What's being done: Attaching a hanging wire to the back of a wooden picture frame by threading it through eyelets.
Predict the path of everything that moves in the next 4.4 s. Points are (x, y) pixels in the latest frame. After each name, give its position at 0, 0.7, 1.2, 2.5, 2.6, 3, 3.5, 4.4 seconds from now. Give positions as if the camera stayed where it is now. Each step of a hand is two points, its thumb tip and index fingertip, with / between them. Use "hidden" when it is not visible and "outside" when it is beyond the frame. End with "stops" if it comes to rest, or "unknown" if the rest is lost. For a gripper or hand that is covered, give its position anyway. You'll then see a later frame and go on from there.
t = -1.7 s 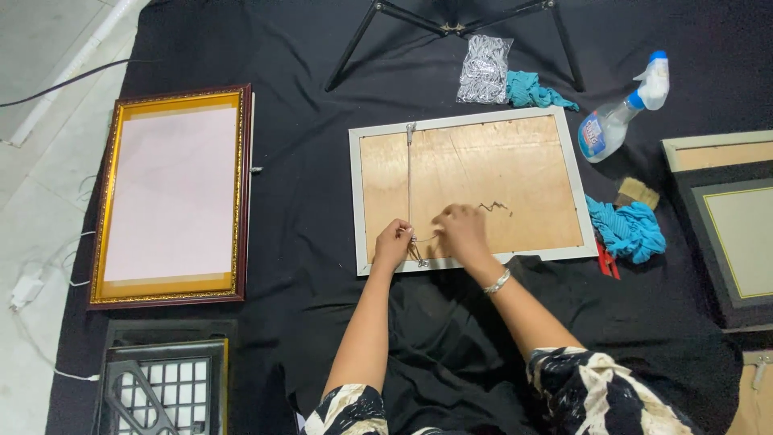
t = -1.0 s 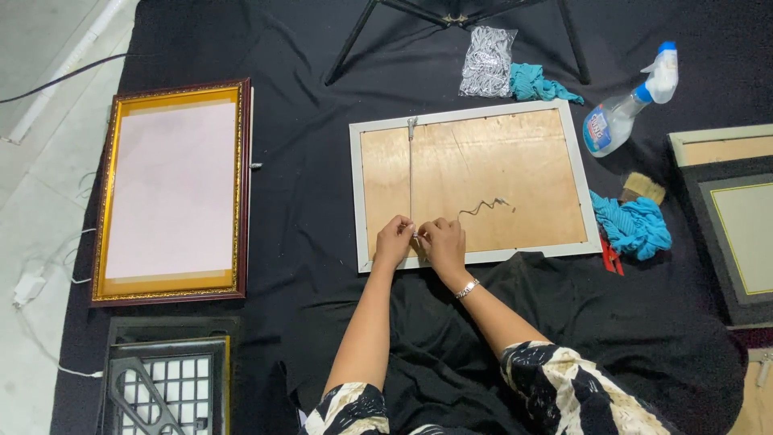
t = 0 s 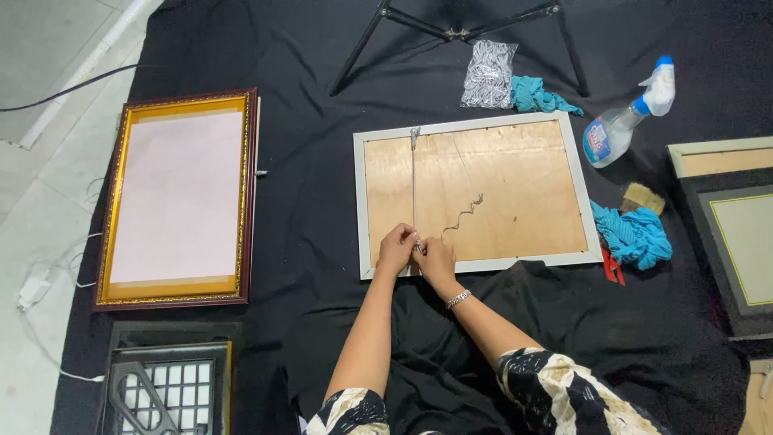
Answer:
right hand: (415, 253)/(422, 254) (415, 269)/(419, 275) (450, 259)/(454, 259) (417, 245)/(426, 243) (419, 245)/(428, 244) (419, 244)/(423, 247) (407, 255)/(420, 255) (416, 255)/(420, 260)

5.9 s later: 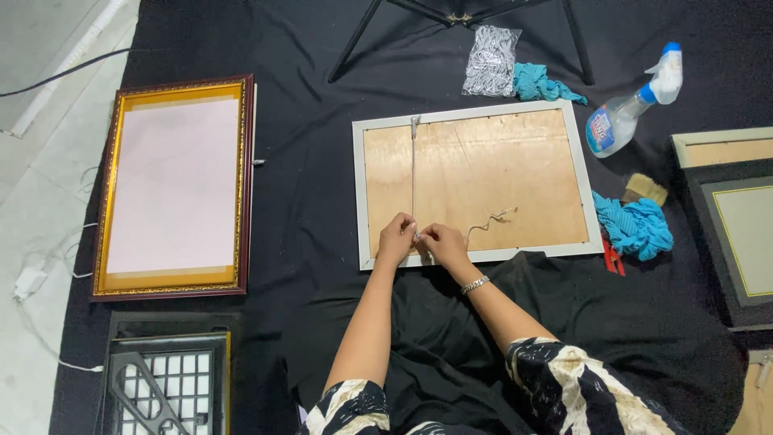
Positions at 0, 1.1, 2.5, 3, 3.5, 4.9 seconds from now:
right hand: (422, 237)/(423, 236) (422, 243)/(423, 244) (419, 250)/(422, 257) (431, 249)/(430, 257) (451, 234)/(455, 225) (421, 245)/(421, 245)

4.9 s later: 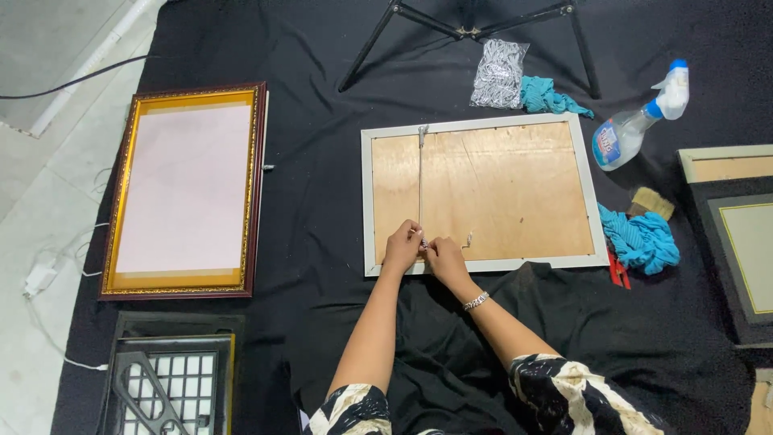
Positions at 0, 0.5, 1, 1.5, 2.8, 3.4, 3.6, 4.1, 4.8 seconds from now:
right hand: (428, 250)/(428, 250) (428, 246)/(429, 247) (428, 247)/(430, 247) (430, 246)/(436, 240) (429, 247)/(434, 249) (435, 248)/(438, 256) (460, 232)/(464, 237) (431, 246)/(434, 244) (429, 240)/(430, 241)

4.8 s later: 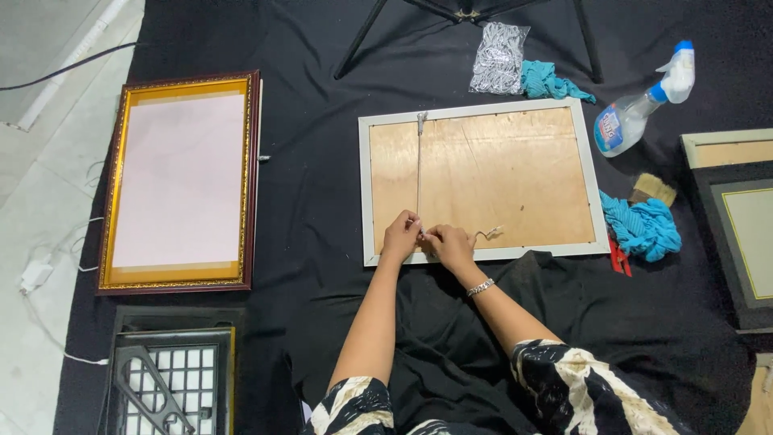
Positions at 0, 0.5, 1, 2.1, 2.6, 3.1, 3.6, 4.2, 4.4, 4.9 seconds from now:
left hand: (419, 224)/(420, 222) (416, 224)/(418, 224) (419, 227)/(420, 226) (416, 229)/(417, 229) (409, 229)/(410, 230) (403, 225)/(405, 226) (406, 225)/(406, 226) stops
right hand: (427, 236)/(427, 236) (426, 237)/(432, 237) (423, 247)/(426, 250) (424, 248)/(430, 250) (423, 254)/(424, 261) (455, 237)/(456, 236) (417, 243)/(419, 238) (419, 240)/(423, 237) stops

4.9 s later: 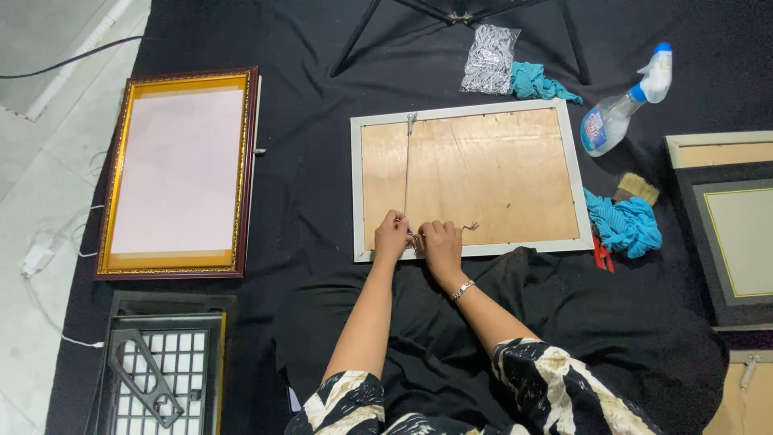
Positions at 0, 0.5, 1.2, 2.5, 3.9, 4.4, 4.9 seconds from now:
right hand: (417, 236)/(423, 234) (417, 236)/(420, 238) (408, 245)/(418, 243) (433, 236)/(439, 245) (419, 243)/(425, 239) (414, 248)/(418, 251) (410, 251)/(419, 250)

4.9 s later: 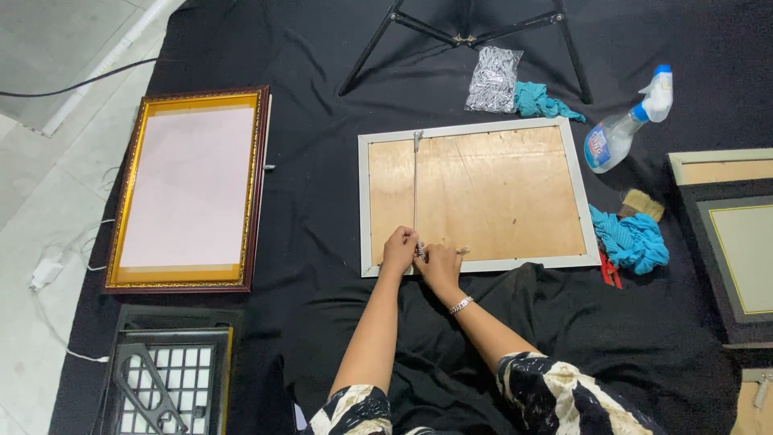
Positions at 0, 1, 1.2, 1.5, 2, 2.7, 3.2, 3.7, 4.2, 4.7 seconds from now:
left hand: (418, 235)/(418, 236) (414, 234)/(416, 233) (414, 232)/(415, 233) (414, 232)/(415, 232) (415, 231)/(416, 231) (414, 231)/(415, 232) (413, 227)/(414, 227) (412, 227)/(414, 228) (408, 225)/(404, 221) (394, 231)/(392, 224)
right hand: (416, 260)/(425, 259) (424, 262)/(426, 267) (443, 257)/(447, 265) (434, 248)/(436, 242) (424, 253)/(426, 252) (423, 246)/(426, 245) (422, 244)/(428, 246) (419, 245)/(423, 245) (420, 247)/(417, 246) (422, 251)/(419, 240)

